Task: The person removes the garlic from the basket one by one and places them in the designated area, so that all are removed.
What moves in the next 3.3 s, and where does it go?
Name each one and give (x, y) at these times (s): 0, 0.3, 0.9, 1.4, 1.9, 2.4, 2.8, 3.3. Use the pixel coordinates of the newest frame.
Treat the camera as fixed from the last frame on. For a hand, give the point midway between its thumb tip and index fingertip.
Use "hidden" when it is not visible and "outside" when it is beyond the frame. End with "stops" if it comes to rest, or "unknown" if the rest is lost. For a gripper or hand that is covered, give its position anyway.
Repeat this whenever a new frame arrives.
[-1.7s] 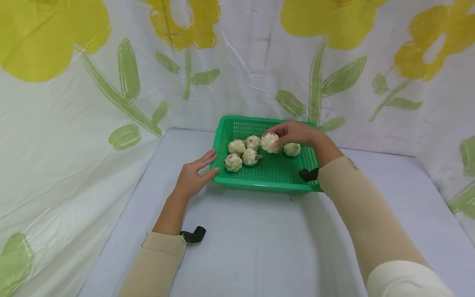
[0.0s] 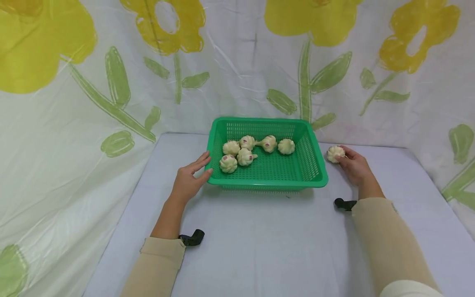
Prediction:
right hand: (336, 150) (336, 150) (338, 150) (337, 150) (338, 150) (341, 146) (349, 129) (310, 109)

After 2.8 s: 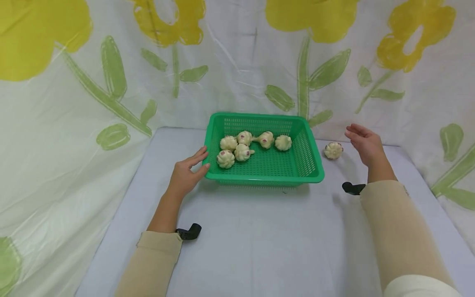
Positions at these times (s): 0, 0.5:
right hand: (345, 127) (308, 106)

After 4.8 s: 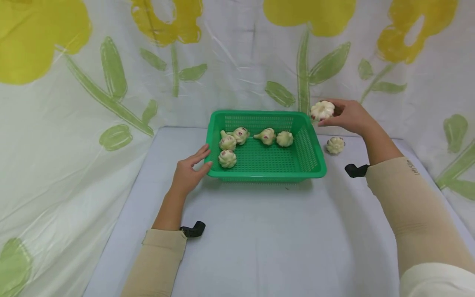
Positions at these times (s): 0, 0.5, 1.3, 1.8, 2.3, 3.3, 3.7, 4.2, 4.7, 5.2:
garlic bulb: (322, 111) (356, 125) (356, 149) (353, 150) stops
right hand: (317, 112) (351, 123) (352, 150) (351, 149) (352, 149) (357, 129) (339, 111) (288, 112) (249, 134) (231, 150)

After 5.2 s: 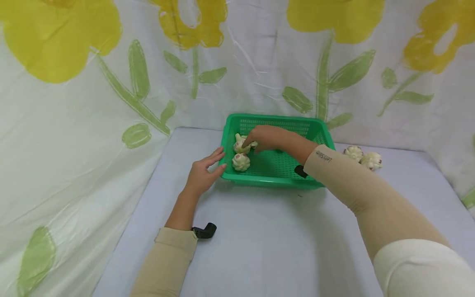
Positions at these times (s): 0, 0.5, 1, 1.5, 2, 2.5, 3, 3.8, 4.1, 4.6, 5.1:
garlic bulb: (240, 162) (240, 162) (240, 164) (240, 165) (243, 161) (249, 153) (262, 135) (356, 127) (390, 138) (407, 163) (393, 173)
right hand: (247, 153) (241, 157) (236, 165) (236, 165) (238, 161) (244, 154) (261, 135) (353, 127) (385, 139) (405, 161) (393, 169)

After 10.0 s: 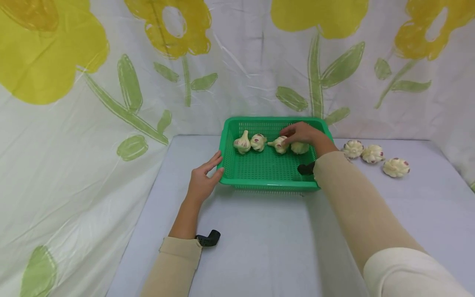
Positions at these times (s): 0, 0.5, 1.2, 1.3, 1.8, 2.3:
garlic bulb: (281, 144) (281, 146) (279, 142) (279, 139) (282, 128) (301, 116)
right hand: (278, 138) (277, 144) (277, 140) (276, 138) (279, 127) (294, 116)

